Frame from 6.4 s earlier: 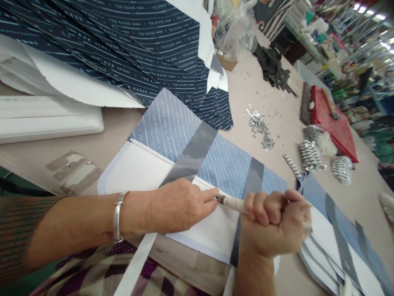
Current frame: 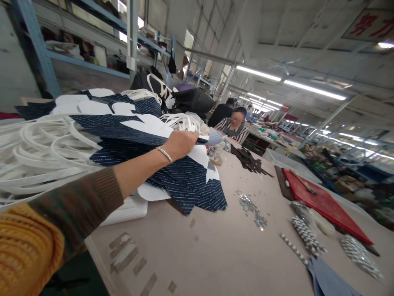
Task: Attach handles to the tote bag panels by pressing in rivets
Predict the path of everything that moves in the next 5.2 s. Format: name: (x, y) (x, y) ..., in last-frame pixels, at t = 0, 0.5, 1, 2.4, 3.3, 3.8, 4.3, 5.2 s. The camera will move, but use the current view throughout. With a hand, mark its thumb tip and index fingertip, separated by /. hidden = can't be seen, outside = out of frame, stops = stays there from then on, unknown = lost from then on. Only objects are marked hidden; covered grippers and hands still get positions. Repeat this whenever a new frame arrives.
navy striped bag panel with white top and handle: (154, 136) (170, 209) outside outside outside outside outside outside

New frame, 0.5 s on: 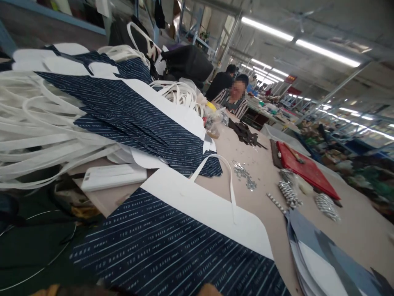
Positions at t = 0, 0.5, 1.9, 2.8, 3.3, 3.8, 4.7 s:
navy striped bag panel with white top and handle: (167, 173) (192, 249) (180, 275) (184, 274) (190, 270) (194, 267) (197, 261)
white-handled awl tool: hidden outside (233, 261) (225, 269) (226, 265) stops

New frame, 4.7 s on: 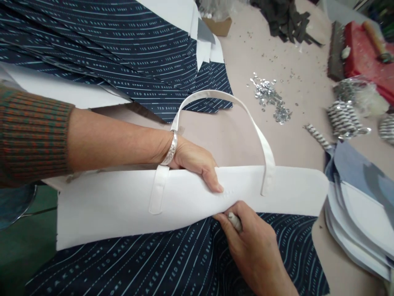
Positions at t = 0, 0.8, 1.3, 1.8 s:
navy striped bag panel with white top and handle: (191, 229) (189, 238) (184, 225) hidden
white-handled awl tool: (235, 220) (232, 221) (300, 252) outside
left hand: (220, 203)/(219, 203) (203, 211)/(210, 207) (216, 179)/(216, 185) unknown
right hand: (219, 214)/(226, 221) (214, 215)/(224, 223) (268, 233)/(266, 238) (384, 283)/(354, 277)

